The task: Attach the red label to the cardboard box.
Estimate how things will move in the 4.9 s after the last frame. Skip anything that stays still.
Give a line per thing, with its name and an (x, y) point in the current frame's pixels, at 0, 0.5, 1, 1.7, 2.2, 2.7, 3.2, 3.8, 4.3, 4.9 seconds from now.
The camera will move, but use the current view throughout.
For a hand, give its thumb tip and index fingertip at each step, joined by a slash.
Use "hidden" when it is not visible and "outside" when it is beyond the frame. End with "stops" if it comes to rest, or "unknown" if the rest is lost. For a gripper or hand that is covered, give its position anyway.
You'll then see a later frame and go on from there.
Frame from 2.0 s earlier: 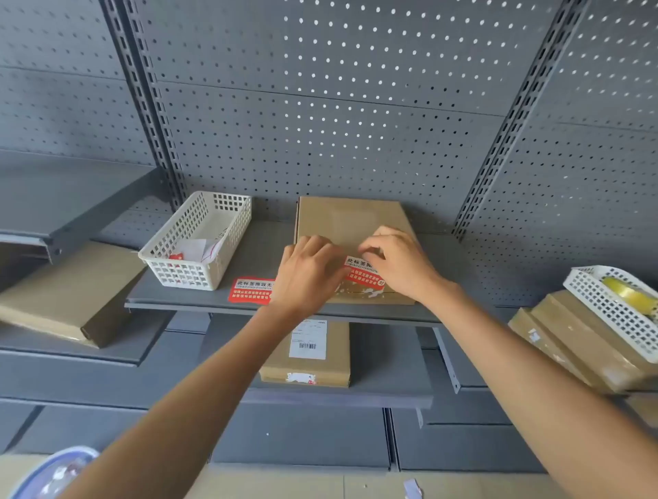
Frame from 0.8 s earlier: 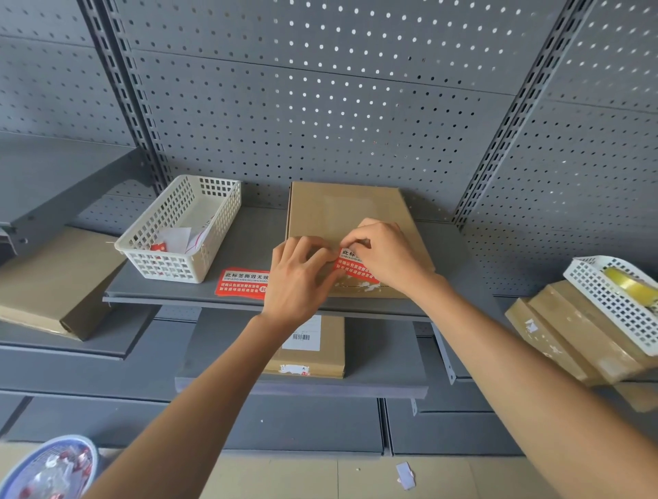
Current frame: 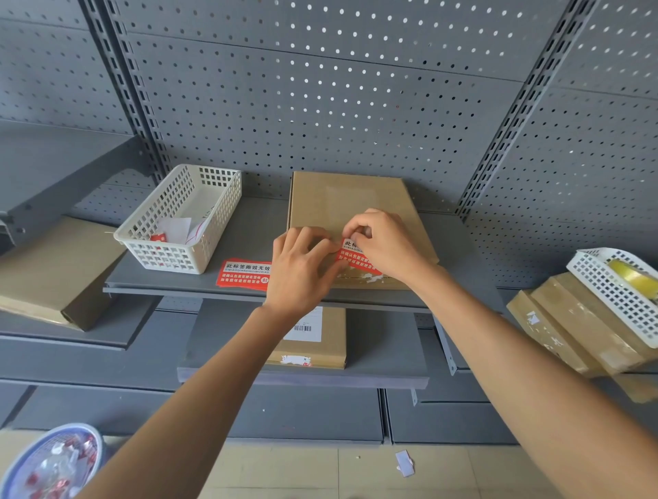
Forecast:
left hand: (344, 260)/(332, 248) (345, 259)/(334, 247) (344, 260)/(334, 247) (346, 235)/(344, 236) (344, 232)/(346, 240) (351, 231)/(343, 236) (346, 229)/(342, 238) (347, 230)/(343, 237) (352, 237)/(343, 237) (352, 236)/(345, 245)
right hand: (353, 232)/(344, 238) (345, 236)/(343, 237) (343, 232)/(345, 239) (351, 225)/(349, 235) (349, 247)/(349, 240) (352, 237)/(354, 241) (356, 247)/(359, 245) (361, 249)/(361, 244) (369, 244)/(368, 249) (368, 247)/(369, 240)

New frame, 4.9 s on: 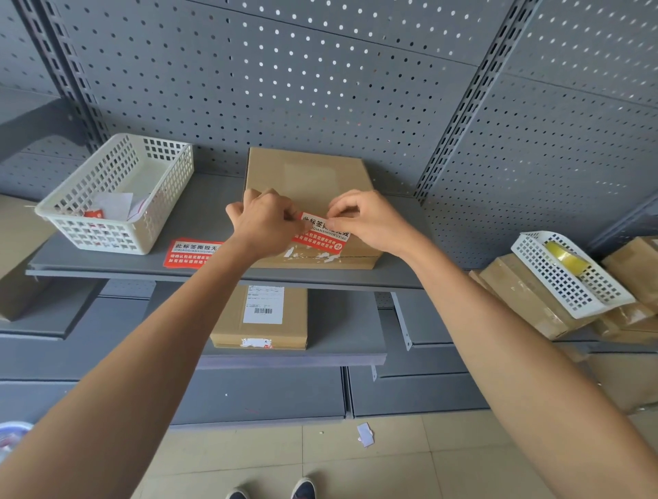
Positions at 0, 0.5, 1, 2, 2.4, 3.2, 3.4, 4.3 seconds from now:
right hand: (325, 226)/(326, 219) (337, 226)/(340, 235) (349, 232)/(351, 218) (347, 238)/(352, 235) (342, 235)/(344, 233) (341, 237)/(342, 235) (337, 236)/(342, 236) (314, 225)/(313, 226)

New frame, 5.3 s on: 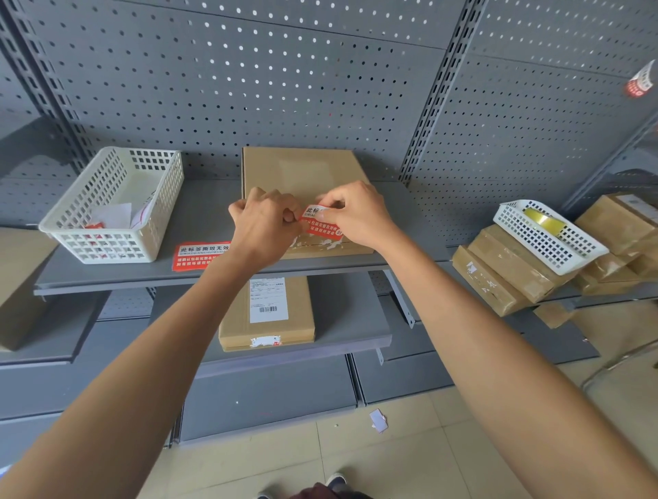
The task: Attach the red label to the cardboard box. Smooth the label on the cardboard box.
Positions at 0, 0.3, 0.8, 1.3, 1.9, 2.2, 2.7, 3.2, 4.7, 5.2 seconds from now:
red and white label: (322, 223) (322, 223) (322, 222) (330, 225) (329, 224) (329, 226) (329, 214) (328, 195) (329, 243) (330, 243)
left hand: (307, 219)/(299, 218) (297, 222)/(299, 220) (309, 229)/(297, 224) (316, 223)/(306, 225) (314, 224)/(307, 219) (312, 219)/(306, 217) (304, 207)/(303, 216) (303, 193)/(302, 202) (308, 240)/(302, 243) (308, 239)/(304, 243)
right hand: (318, 214)/(316, 211) (318, 214)/(317, 214) (318, 214)/(317, 211) (332, 230)/(324, 215) (348, 224)/(349, 221) (346, 224)/(347, 223) (351, 209)/(350, 212) (353, 192)/(355, 178) (346, 242)/(347, 241) (351, 240)/(350, 241)

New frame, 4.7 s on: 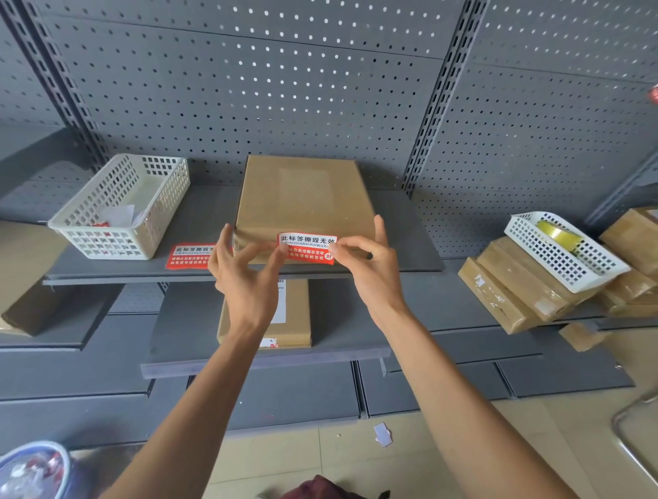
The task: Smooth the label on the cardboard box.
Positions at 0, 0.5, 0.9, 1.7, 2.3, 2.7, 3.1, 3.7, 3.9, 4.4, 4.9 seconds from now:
red and white label: (307, 248) (309, 248) (304, 197) (300, 171) (302, 167) (302, 168) (302, 172) (299, 181) (300, 176) (300, 168) (301, 168)
flat brown cardboard box: (305, 206) (306, 205) (303, 186) (299, 170) (301, 168) (300, 168) (300, 171) (299, 182) (299, 177) (299, 171) (301, 172)
left hand: (287, 244)/(282, 247) (287, 243)/(283, 247) (281, 194)/(277, 195) (278, 163)/(279, 169) (280, 156)/(280, 167) (281, 154)/(279, 167) (282, 159)/(275, 174) (299, 147)/(248, 154) (304, 143)/(246, 151) (293, 140)/(241, 144) (284, 139)/(237, 143)
right hand: (323, 248)/(325, 246) (329, 246)/(329, 247) (329, 196)/(329, 196) (324, 168)/(325, 174) (327, 164)/(328, 172) (325, 162)/(326, 170) (326, 165)/(338, 165) (314, 154)/(349, 147) (307, 149)/(350, 144) (310, 139)/(349, 134) (321, 142)/(350, 136)

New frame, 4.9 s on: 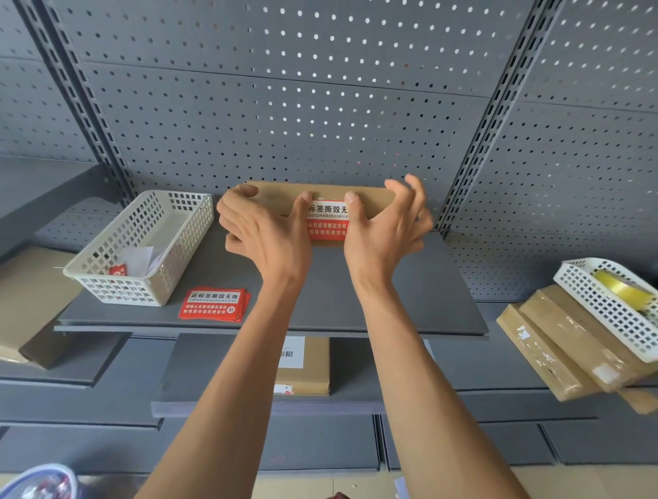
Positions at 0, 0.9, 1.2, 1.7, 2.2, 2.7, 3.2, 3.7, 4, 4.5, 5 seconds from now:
red and white label: (327, 220) (328, 216) (326, 213) (325, 210) (319, 202) (316, 203) (312, 215) (309, 228) (311, 228) stops
flat brown cardboard box: (327, 213) (327, 210) (326, 208) (323, 206) (318, 201) (316, 202) (312, 211) (311, 224) stops
left hand: (311, 190)/(259, 193) (324, 201)/(270, 200) (316, 201)/(266, 197) (296, 199)/(261, 197) (316, 208)/(260, 193) (306, 206)/(266, 205) (296, 230)/(261, 219) (273, 215)/(257, 224) (279, 226)/(259, 226) (295, 245)/(263, 235) (312, 222)/(270, 222)
right hand: (351, 192)/(383, 185) (334, 197)/(388, 179) (344, 198)/(387, 175) (370, 201)/(386, 174) (329, 203)/(380, 166) (335, 204)/(373, 160) (334, 225)/(365, 172) (340, 213)/(360, 189) (340, 227)/(361, 188) (339, 247)/(361, 194) (322, 219)/(362, 194)

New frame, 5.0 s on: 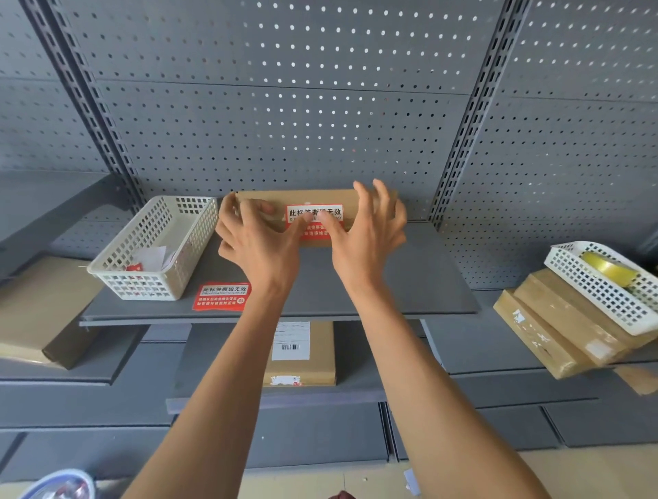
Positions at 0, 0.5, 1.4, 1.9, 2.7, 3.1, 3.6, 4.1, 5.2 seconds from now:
red and white label: (315, 222) (313, 222) (312, 223) (315, 221) (315, 223) (315, 228) (318, 229) (317, 242) (321, 284)
flat brown cardboard box: (315, 217) (312, 217) (311, 218) (313, 216) (313, 219) (315, 220) (317, 220) (317, 225) (320, 241)
left hand: (312, 213)/(274, 214) (295, 212)/(264, 210) (301, 229)/(267, 210) (304, 226)/(271, 208) (291, 234)/(265, 211) (308, 202)/(265, 212) (290, 211)/(262, 217) (297, 254)/(264, 227) (284, 281)/(272, 280)
right hand: (321, 210)/(356, 186) (334, 212)/(354, 187) (330, 224)/(354, 190) (332, 216)/(356, 188) (356, 234)/(355, 190) (322, 202)/(353, 194) (346, 210)/(355, 196) (344, 252)/(358, 208) (387, 305)/(361, 257)

